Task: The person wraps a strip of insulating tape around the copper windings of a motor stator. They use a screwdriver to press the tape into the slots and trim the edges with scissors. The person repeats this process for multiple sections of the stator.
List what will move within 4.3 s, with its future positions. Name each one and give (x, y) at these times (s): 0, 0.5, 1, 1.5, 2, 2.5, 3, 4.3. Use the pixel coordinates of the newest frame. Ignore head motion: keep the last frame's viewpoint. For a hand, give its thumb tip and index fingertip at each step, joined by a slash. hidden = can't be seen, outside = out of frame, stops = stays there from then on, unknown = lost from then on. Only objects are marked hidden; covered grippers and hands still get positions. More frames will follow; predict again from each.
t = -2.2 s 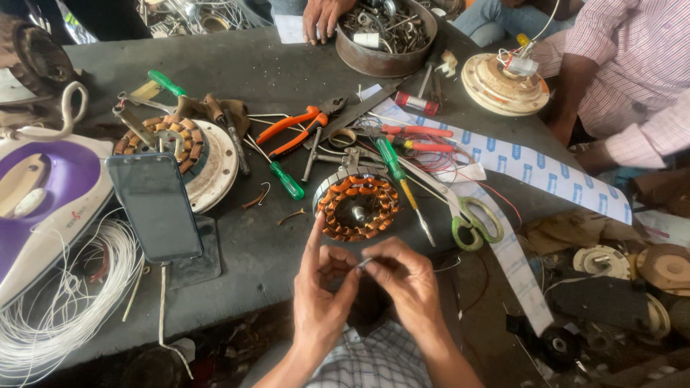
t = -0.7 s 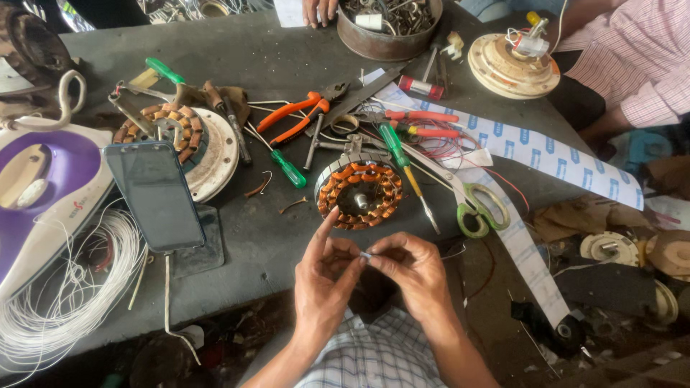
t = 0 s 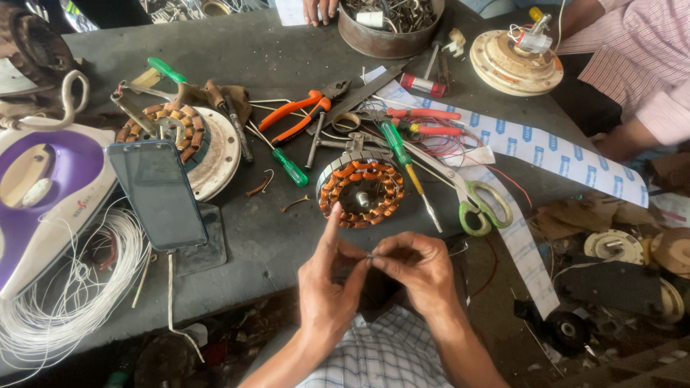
motor stator with orange copper windings: (360, 192) (360, 192) (360, 192) (360, 192) (360, 192) (367, 190) (380, 200) (378, 201)
small folded insulation paper piece: (370, 255) (372, 254) (383, 251) (362, 254) (366, 250) (400, 189) (412, 199) (398, 203)
left hand: (364, 264)/(332, 202) (366, 262)/(329, 203) (367, 264)/(343, 204) (356, 261)/(331, 204) (361, 258)/(336, 203) (359, 186)/(320, 129) (375, 206)/(351, 148) (379, 210)/(354, 151)
right hand: (377, 263)/(382, 251) (377, 263)/(383, 250) (382, 259)/(395, 245) (364, 266)/(370, 251) (372, 257)/(373, 245) (406, 195)/(408, 184) (418, 204)/(426, 199) (402, 204)/(409, 203)

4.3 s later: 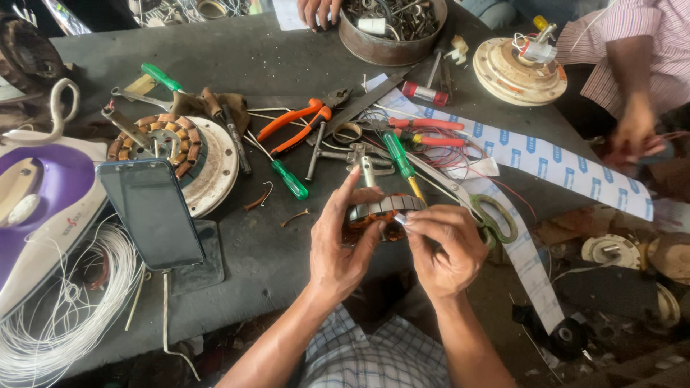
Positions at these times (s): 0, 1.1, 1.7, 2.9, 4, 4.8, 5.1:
small folded insulation paper piece: (401, 219) (397, 219) (402, 212) (399, 182) stops
left hand: (381, 225)/(356, 166) (382, 224)/(356, 166) (389, 227)/(368, 174) (391, 220)/(372, 171) (390, 220)/(379, 182) stops
right hand: (405, 220)/(413, 220) (403, 220)/(405, 222) (409, 219)/(412, 213) (412, 189)/(411, 177) stops

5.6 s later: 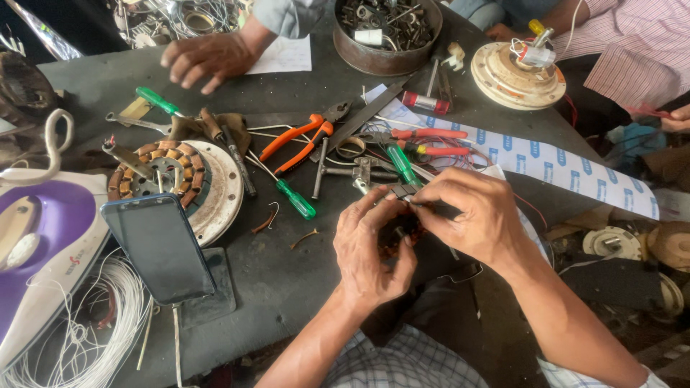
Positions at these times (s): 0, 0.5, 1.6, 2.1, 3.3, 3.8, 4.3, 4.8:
motor stator with orange copper windings: (396, 224) (397, 223) (393, 221) (392, 238) (398, 261) (402, 262) (415, 237) (413, 220)
small folded insulation paper piece: (409, 199) (409, 197) (400, 197) (410, 247) (409, 278) (417, 281) (430, 246) (431, 213)
left hand: (403, 236)/(391, 200) (403, 235)/(392, 198) (395, 229)/(374, 194) (421, 264)/(362, 193) (415, 297)/(373, 216) (417, 295)/(385, 218) (423, 262)/(402, 183) (419, 224)/(389, 150)
right hand: (420, 210)/(421, 196) (421, 211)/(421, 195) (422, 193)/(413, 168) (420, 239)/(421, 211) (420, 282)/(426, 245) (429, 270)/(435, 243) (431, 256)/(435, 247) (439, 218)/(437, 214)

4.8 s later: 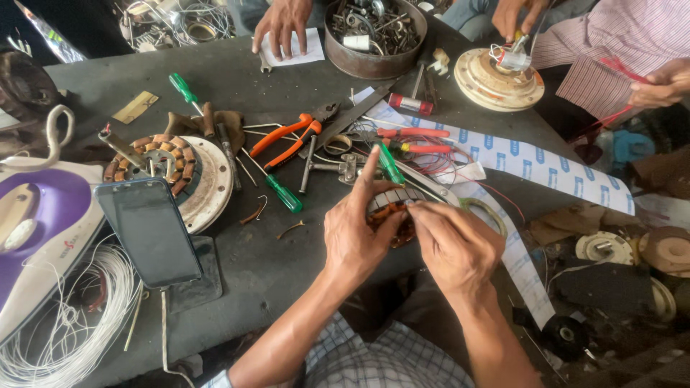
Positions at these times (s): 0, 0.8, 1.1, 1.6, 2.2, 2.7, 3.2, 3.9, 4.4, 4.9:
motor stator with orange copper windings: (394, 211) (385, 234) (386, 254) (385, 265) stops
small folded insulation paper piece: (410, 204) (407, 242) (401, 268) (397, 286) hidden hidden hidden hidden hidden hidden
left hand: (400, 216)/(370, 144) (409, 254)/(363, 175) (400, 277)/(367, 206) (400, 291)/(355, 230) (398, 294)/(354, 232) (400, 294)/(355, 228) (404, 300)/(362, 227) (406, 297)/(356, 227) (406, 300)/(358, 226) (404, 295)/(360, 215)
right hand: (418, 208)/(415, 204) (422, 248)/(416, 216) (410, 266)/(411, 238) (407, 284)/(409, 257) (407, 287)/(412, 267) (407, 287)/(411, 267) (411, 286)/(415, 264) (411, 287)/(416, 266) (412, 288)/(424, 264) (408, 283)/(410, 257)

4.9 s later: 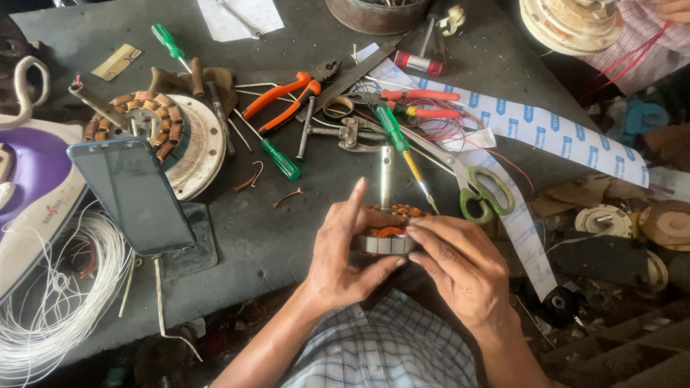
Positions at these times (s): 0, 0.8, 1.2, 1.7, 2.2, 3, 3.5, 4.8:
motor stator with orange copper windings: (388, 234) (366, 197) (360, 186) (352, 183) stops
green-handled scissors: (461, 171) (461, 171) (466, 171) (544, 211) (593, 259) (550, 273) (534, 315) (466, 315)
long narrow white insulation strip: (521, 224) (521, 224) (521, 224) (521, 224) (521, 224) (507, 224) (518, 216) (500, 205)
left hand: (404, 262)/(360, 179) (366, 195)/(300, 103) (360, 171)/(312, 88) (344, 190)/(296, 127) (397, 270)/(400, 233) (490, 318)/(497, 298) (434, 297)/(421, 239) (416, 273)/(422, 279)
right hand: (409, 250)/(412, 224) (466, 209)/(476, 180) (482, 202)/(487, 180) (546, 238)/(555, 185) (550, 285)/(564, 260) (509, 306)/(521, 273) (553, 355)/(512, 312) (475, 363)/(450, 310)

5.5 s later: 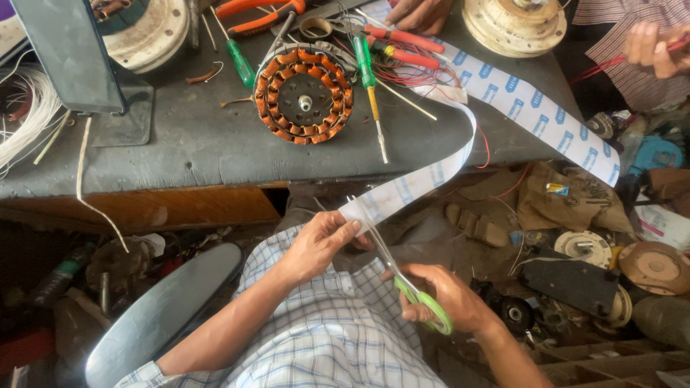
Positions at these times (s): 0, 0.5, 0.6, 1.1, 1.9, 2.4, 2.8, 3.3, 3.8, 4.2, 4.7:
green-handled scissors: (392, 267) (396, 264) (394, 265) (388, 261) (321, 164) (283, 121) (293, 211) (282, 207) (268, 196) (273, 199) (274, 197)
long narrow white insulation strip: (454, 164) (455, 161) (455, 160) (453, 168) (455, 147) stops
small white rectangular insulation piece: hidden hidden hidden (353, 222) (295, 211) (240, 154) (221, 139) (234, 141) (232, 133) (239, 137) (242, 137)
left hand: (359, 225)/(365, 241) (360, 223)/(367, 239) (360, 225)/(366, 241) (359, 231)/(364, 249) (295, 231)/(302, 237) (231, 160)/(221, 122) (211, 147)/(203, 99) (226, 152)/(204, 92) (211, 138)/(197, 84) (221, 143)/(204, 84) (225, 143)/(200, 76)
right hand: (401, 321)/(383, 276) (404, 300)/(391, 275) (399, 302)/(390, 275) (398, 293)/(382, 269) (297, 215)/(306, 165) (253, 173)/(266, 122) (282, 272)/(289, 227) (267, 252)/(281, 205) (254, 242)/(266, 198) (256, 241)/(277, 196) (260, 231)/(272, 202)

